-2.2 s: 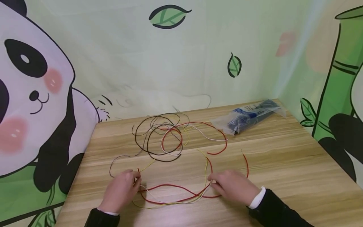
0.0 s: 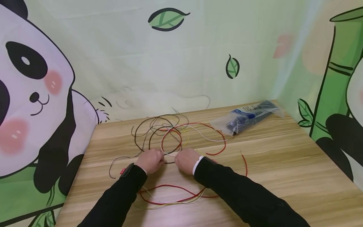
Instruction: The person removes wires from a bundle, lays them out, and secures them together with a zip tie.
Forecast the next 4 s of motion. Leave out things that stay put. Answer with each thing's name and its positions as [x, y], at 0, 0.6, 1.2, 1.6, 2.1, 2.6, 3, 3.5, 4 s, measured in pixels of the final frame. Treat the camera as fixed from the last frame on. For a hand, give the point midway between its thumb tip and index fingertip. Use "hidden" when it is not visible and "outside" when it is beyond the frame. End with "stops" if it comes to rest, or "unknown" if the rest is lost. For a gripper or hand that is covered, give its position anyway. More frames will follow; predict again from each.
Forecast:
black wire: [150, 140] [152, 142] [150, 145] [149, 151] [169, 162] [188, 158] [191, 161] [197, 152] [198, 156]
left hand: [161, 159] [166, 160] [164, 160] [163, 160] [164, 159] [164, 158] [166, 159] [169, 154] [160, 156]
right hand: [179, 158] [172, 159] [179, 155] [192, 153] [214, 148] [239, 146] [241, 147] [245, 142] [243, 143]

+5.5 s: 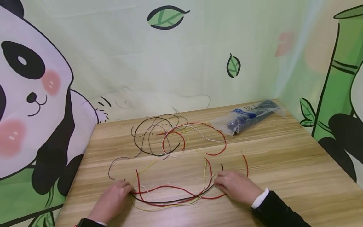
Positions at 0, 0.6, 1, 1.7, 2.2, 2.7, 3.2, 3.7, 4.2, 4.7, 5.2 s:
white wire: [179, 126] [179, 126] [179, 126] [179, 126] [178, 127] [177, 128] [168, 134] [158, 150] [164, 152] [176, 152] [187, 149]
left hand: [133, 185] [138, 178] [159, 160] [166, 150] [167, 151] [164, 150] [159, 147] [156, 146] [152, 145] [149, 145] [145, 142]
right hand: [211, 181] [213, 176] [193, 164] [175, 153] [175, 151] [174, 151] [179, 153] [188, 155] [202, 158] [218, 157] [234, 154]

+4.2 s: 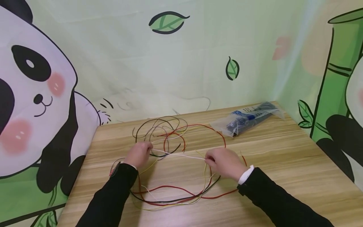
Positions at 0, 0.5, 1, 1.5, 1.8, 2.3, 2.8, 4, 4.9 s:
white wire: [164, 152] [176, 152] [187, 149] [187, 147] [184, 152] [187, 191] [184, 198] [181, 216] [181, 216]
left hand: [152, 146] [150, 145] [146, 143] [133, 144] [127, 153] [130, 179] [132, 187] [157, 165] [172, 150]
right hand: [202, 158] [217, 156] [233, 153] [242, 150] [240, 152] [233, 163] [228, 170] [200, 164] [187, 170]

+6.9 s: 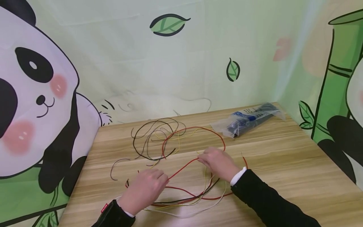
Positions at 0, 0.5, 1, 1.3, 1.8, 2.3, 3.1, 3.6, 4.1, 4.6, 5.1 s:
short red wire: [181, 169] [178, 170] [177, 192] [177, 197] [177, 200] stops
left hand: [165, 176] [154, 176] [151, 183] [153, 187] [154, 187] [156, 162] [161, 143] [162, 144] [166, 137] [176, 141] [182, 163]
right hand: [195, 157] [204, 158] [199, 178] [198, 184] [196, 184] [193, 181] [183, 185] [184, 185] [186, 183] [183, 155] [175, 158]

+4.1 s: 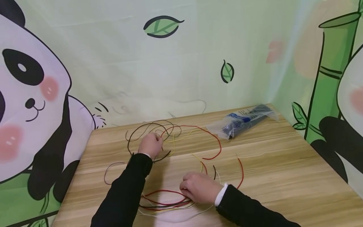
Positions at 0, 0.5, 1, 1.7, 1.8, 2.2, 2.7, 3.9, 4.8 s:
long red wire: [195, 126] [197, 127] [196, 135] [200, 132] [202, 131] [208, 137] [209, 147] [213, 153] [190, 161]
left hand: [161, 140] [171, 144] [177, 166] [172, 176] [171, 178] [165, 182] [153, 182] [145, 180] [125, 178]
right hand: [181, 186] [178, 157] [170, 160] [176, 155] [179, 153] [189, 148] [201, 142] [223, 138] [233, 137]

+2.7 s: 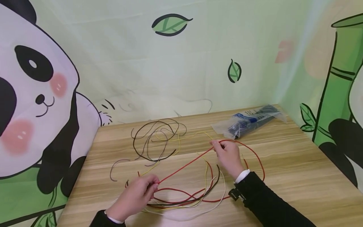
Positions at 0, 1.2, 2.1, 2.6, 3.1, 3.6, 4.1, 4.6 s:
long red wire: [216, 146] [219, 153] [195, 160] [184, 197] [182, 198] stops
left hand: [159, 180] [151, 178] [131, 175] [125, 180] [127, 182] [131, 179] [139, 170] [162, 149]
right hand: [207, 142] [230, 138] [240, 138] [224, 161] [220, 166] [221, 165] [220, 157] [206, 162]

